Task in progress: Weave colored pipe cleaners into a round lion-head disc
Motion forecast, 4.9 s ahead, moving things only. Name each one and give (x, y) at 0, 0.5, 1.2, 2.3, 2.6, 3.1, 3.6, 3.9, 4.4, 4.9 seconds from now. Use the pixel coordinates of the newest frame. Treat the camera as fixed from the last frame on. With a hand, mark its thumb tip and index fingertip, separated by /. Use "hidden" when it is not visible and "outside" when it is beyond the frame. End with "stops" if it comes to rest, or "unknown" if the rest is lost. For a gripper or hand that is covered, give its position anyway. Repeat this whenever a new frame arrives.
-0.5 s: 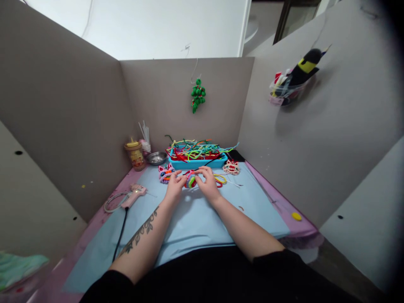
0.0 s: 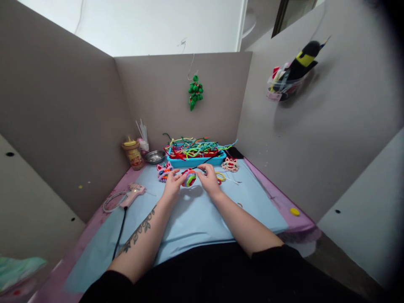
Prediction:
left hand: (187, 175)/(179, 171) (187, 180)/(183, 172) (183, 174)/(185, 171) (182, 172)/(185, 170) (186, 179)/(186, 181) (189, 180)/(188, 183) (193, 184)/(190, 179) (193, 183)/(189, 178) (191, 182)/(188, 177) (190, 181)/(187, 177)
right hand: (198, 172)/(198, 168) (198, 168)/(194, 169) (200, 175)/(199, 168) (198, 177)/(199, 169) (203, 172)/(200, 167) (195, 182)/(194, 181) stops

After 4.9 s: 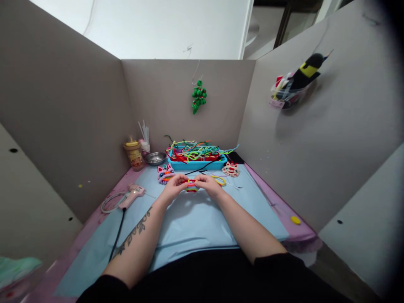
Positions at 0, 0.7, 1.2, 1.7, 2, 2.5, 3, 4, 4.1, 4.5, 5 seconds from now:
right hand: (194, 184)/(196, 185) (195, 182)/(197, 183) (199, 176)/(197, 175) (198, 182)/(197, 176) (200, 180)/(196, 178) (202, 180)/(202, 181) (197, 180)/(196, 178) (195, 181)/(193, 181) (194, 182)/(192, 183) (201, 174)/(197, 172) (199, 177)/(195, 176)

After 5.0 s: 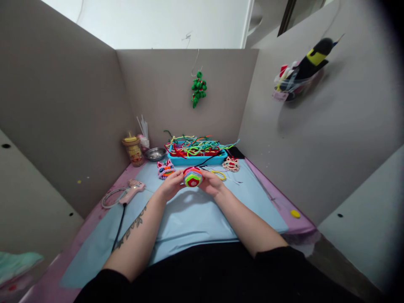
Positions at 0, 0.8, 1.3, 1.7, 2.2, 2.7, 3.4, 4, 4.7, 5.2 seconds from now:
rainbow woven pipe cleaner disc: (193, 177) (193, 178) (185, 173) (190, 174) (191, 176) (190, 172) (190, 180) (191, 187) stops
left hand: (185, 175)/(190, 172) (184, 179)/(183, 170) (180, 173)/(178, 169) (182, 172)/(184, 169) (186, 176)/(185, 171) (192, 180)/(186, 164) (195, 188)/(194, 172) (187, 175)/(195, 179) (188, 172)/(195, 171) (191, 174)/(194, 174)
right hand: (199, 172)/(195, 171) (200, 173)/(196, 172) (197, 173)/(196, 168) (197, 173)/(197, 168) (197, 173)/(194, 169) (194, 175)/(193, 167) (190, 180)/(193, 171) stops

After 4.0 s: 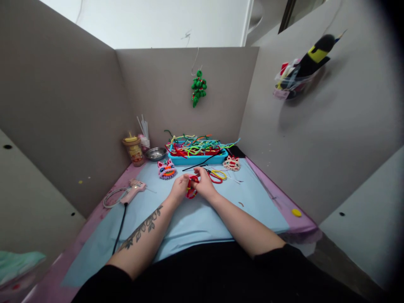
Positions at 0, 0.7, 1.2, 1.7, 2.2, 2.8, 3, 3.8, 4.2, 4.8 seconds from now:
rainbow woven pipe cleaner disc: (192, 187) (192, 184) (191, 185) (191, 181) (192, 184) (191, 181) (191, 182) (191, 180) (191, 184) (191, 178)
left hand: (188, 174)/(196, 178) (189, 172)/(196, 170) (191, 173)/(194, 174) (180, 168)/(191, 166) (195, 177)/(196, 175) (179, 167)/(191, 167) (185, 169)/(195, 171) (177, 169)/(192, 167) (185, 169)/(196, 172) (188, 175)/(189, 167)

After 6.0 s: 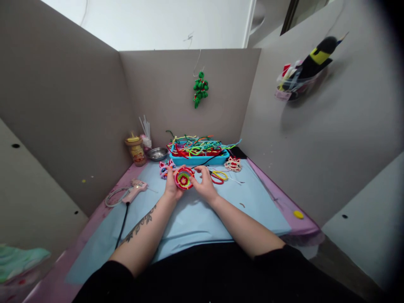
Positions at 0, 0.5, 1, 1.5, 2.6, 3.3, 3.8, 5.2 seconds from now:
rainbow woven pipe cleaner disc: (184, 178) (193, 167) (191, 171) (192, 172) (189, 175) (188, 173) (192, 175) (195, 175)
left hand: (169, 166)/(185, 167) (179, 167)/(186, 169) (184, 170)/(187, 168) (186, 171)/(191, 171) (181, 169)/(188, 170) (180, 169)/(186, 167) (183, 172)/(189, 168) (193, 176)/(194, 173)
right hand: (190, 180)/(193, 170) (198, 168)/(195, 170) (198, 171)/(196, 163) (190, 183)/(193, 163) (188, 188)/(192, 162) (197, 171)/(197, 162) (199, 170)/(197, 167) (196, 173)/(195, 164)

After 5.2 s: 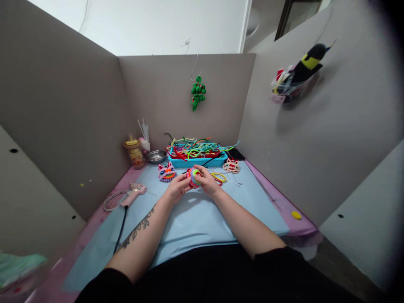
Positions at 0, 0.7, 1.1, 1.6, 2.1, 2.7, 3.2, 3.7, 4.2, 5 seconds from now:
left hand: (191, 179)/(193, 176) (190, 179)/(190, 173) (189, 178)/(186, 173) (190, 179)/(183, 175) (190, 179)/(187, 173) (186, 175)/(187, 172) (192, 183)/(186, 172) (190, 191)/(190, 184) (179, 183)/(179, 172) (179, 179)/(174, 177)
right hand: (194, 175)/(194, 166) (192, 178)/(195, 166) (192, 178)/(196, 166) (191, 178)/(196, 167) (191, 178)/(196, 166) (190, 181)/(194, 166) (197, 172)/(193, 170) (203, 175)/(203, 165) (203, 177)/(201, 170) (204, 183)/(196, 176)

